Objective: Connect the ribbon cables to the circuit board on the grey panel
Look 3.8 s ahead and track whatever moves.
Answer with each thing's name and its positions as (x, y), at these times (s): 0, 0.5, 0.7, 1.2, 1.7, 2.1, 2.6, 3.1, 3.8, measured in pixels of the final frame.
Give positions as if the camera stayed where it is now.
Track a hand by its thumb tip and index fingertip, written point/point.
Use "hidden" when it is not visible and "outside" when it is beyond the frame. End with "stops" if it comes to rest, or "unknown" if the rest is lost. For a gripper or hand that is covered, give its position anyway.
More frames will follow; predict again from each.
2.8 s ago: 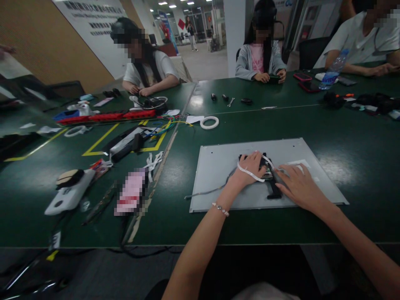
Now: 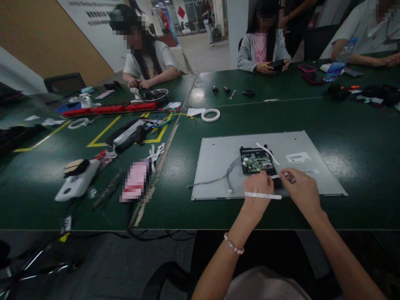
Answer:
long white tape strip: (262, 196) (260, 196) (262, 198) (256, 196) (256, 190) (255, 190) (259, 192) (253, 198) (240, 184)
left hand: (267, 178)/(265, 182) (265, 179)/(260, 180) (262, 179)/(260, 180) (252, 171)/(250, 175) (258, 187)/(264, 183) (250, 191)/(251, 189) (244, 189)/(248, 187) (250, 198)/(253, 189) (236, 177)/(236, 171)
right hand: (281, 175)/(282, 175) (287, 174)/(291, 168) (286, 178)/(285, 174) (271, 198)/(272, 203) (273, 195)/(276, 199) (273, 194)/(273, 197) (279, 201)/(275, 202) (274, 202)/(269, 202) (253, 189)/(254, 194)

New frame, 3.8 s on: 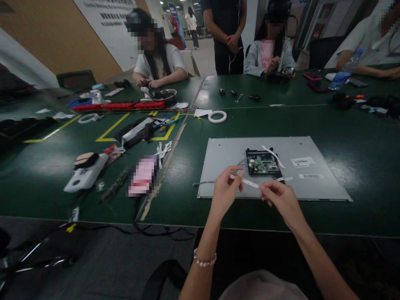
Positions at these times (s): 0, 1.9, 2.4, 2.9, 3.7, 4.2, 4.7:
right hand: (260, 187)/(261, 193) (242, 206)/(233, 204) stops

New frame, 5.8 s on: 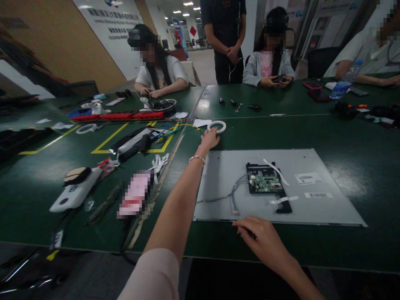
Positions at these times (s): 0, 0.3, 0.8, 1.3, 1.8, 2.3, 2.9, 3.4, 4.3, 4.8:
white tape roll: (217, 127) (215, 131) (231, 147) (254, 224) (265, 239) (272, 232) (276, 226) (272, 231) (285, 228) (277, 234)
white tape strip: hidden hidden hidden hidden hidden hidden hidden (248, 226) (248, 236) (238, 224)
left hand: (219, 138)/(219, 129) (219, 138)/(220, 135) (225, 142)/(226, 144) (238, 203)/(243, 207) (250, 229)/(252, 229) (250, 215)/(247, 205) (251, 221)/(250, 229) (241, 231)/(240, 243) (226, 245)/(231, 257) (222, 227)/(218, 234)
right hand: (242, 230)/(232, 229) (242, 230)/(232, 228) (254, 222)/(245, 214) (268, 215)/(254, 217) (279, 229)/(270, 237) (282, 236)/(269, 229) (280, 232)/(272, 224) (287, 234)/(279, 234) (294, 236)/(288, 228) (295, 240)/(277, 226)

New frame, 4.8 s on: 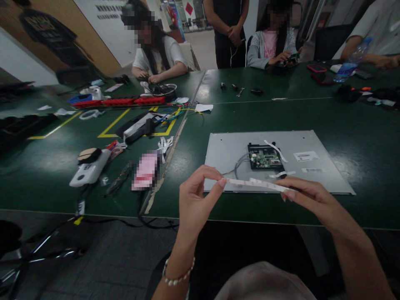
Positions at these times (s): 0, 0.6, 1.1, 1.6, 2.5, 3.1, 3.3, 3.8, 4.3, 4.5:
white tape roll: (271, 185) (278, 169) (270, 176) (271, 182) (266, 179) (275, 167) (259, 153) (233, 122) (233, 114) (237, 110)
white tape strip: (238, 182) (240, 167) (232, 186) (225, 203) (220, 196) (216, 191) (216, 197) (212, 199) stops
left hand: (225, 182)/(222, 187) (215, 177)/(220, 170) (266, 191)/(258, 177) (260, 203)/(263, 208) (261, 196)/(259, 207) (215, 179)/(216, 186) (214, 184)/(213, 187) (209, 186)/(209, 188) (211, 187)/(212, 191) (210, 187)/(211, 191)
right hand: (286, 193)/(272, 186) (281, 193)/(271, 178) (273, 200)/(264, 194) (271, 203)/(262, 193) (266, 201)/(261, 192) (277, 187)/(273, 178) (259, 166)/(255, 161) (232, 128)/(231, 126) (231, 125)/(227, 116) (230, 126)/(226, 116)

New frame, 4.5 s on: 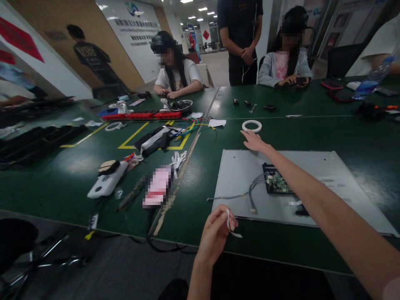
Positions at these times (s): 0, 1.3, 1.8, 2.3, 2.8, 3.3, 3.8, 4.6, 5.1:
white tape strip: (229, 227) (252, 205) (255, 196) (259, 185) (256, 183) (255, 184) (256, 184) (256, 185) (257, 188)
left hand: (228, 213)/(229, 217) (252, 204)/(243, 192) (245, 184)/(244, 183) (249, 169)/(249, 170) (249, 171)/(250, 171) (252, 173)/(251, 174) (251, 171)/(256, 167) (257, 195)/(258, 179) (251, 190)/(252, 180)
right hand: (245, 142)/(242, 131) (265, 222)/(257, 211) (267, 210)/(266, 207) (263, 202)/(262, 191) (264, 195)/(258, 191) (260, 199)/(254, 194) (257, 210)/(253, 194) (264, 219)/(256, 202) (299, 205)/(291, 194)

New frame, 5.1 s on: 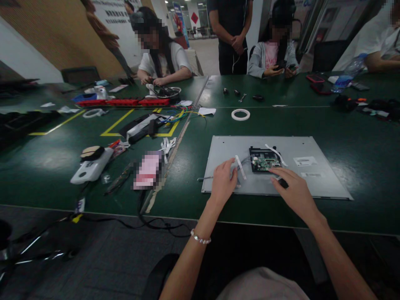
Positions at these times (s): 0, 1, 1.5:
left hand: (235, 170)/(237, 161) (233, 171)/(236, 164) (233, 172)/(237, 170)
right hand: (275, 179)/(270, 171) (239, 155)/(238, 155) (240, 163)/(242, 161)

